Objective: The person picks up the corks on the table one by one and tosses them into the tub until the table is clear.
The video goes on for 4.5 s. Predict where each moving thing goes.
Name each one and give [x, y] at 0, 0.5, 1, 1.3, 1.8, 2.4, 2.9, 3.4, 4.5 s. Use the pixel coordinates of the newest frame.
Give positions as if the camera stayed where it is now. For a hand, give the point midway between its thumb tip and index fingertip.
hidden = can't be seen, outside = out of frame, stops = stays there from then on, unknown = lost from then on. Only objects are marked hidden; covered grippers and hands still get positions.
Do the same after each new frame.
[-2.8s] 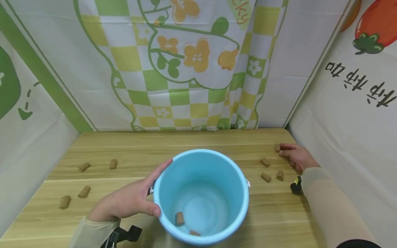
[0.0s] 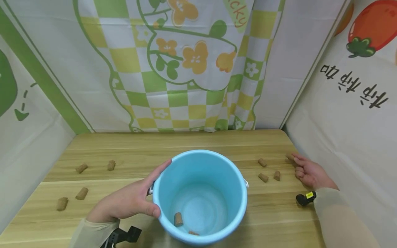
brown cork: [290, 157] [290, 155] [283, 146] [275, 142] [255, 145] [237, 160] [228, 170] [213, 228] [213, 228]
right hand: [286, 154] [285, 152] [278, 143] [269, 138] [252, 142] [233, 158] [224, 168] [222, 170] [245, 151]

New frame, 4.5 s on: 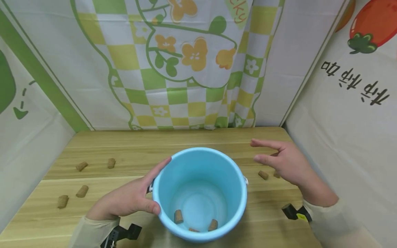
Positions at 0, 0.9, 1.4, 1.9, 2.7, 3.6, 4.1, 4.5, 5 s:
right hand: [244, 149] [269, 145] [273, 151] [275, 160] [274, 166] [268, 168] [269, 166] stops

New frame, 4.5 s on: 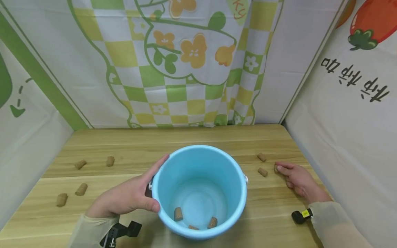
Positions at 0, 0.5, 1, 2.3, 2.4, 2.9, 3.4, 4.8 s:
brown cork: [277, 169] [277, 169] [278, 168] [279, 144] [277, 143] [269, 144] [260, 150] [237, 166]
right hand: [270, 163] [270, 163] [270, 163] [277, 141] [275, 140] [266, 142] [256, 147] [230, 163]

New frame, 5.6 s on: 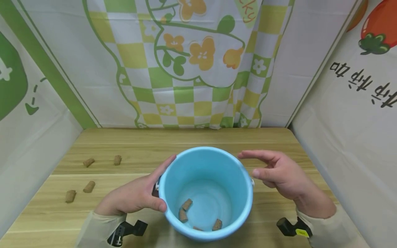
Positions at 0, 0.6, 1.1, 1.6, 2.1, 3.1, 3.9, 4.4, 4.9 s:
right hand: [240, 162] [251, 153] [260, 148] [263, 149] [263, 158] [264, 164] [260, 171] stops

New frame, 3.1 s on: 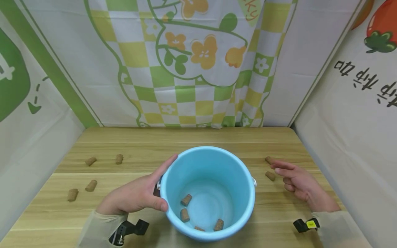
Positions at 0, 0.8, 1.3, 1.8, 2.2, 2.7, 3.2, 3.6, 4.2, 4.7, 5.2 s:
brown cork: [270, 176] [269, 177] [269, 178] [269, 178] [270, 176] [272, 167] [272, 159] [269, 156] [264, 158] [258, 161] [255, 163]
right hand: [266, 164] [262, 171] [261, 174] [261, 174] [263, 171] [265, 162] [265, 155] [263, 153] [258, 155] [252, 158] [249, 161]

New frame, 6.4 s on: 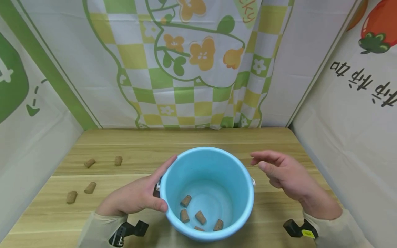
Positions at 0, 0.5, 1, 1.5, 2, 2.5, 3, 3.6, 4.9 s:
right hand: [248, 160] [260, 151] [269, 146] [275, 145] [274, 154] [274, 160] [269, 156] [263, 155] [264, 157]

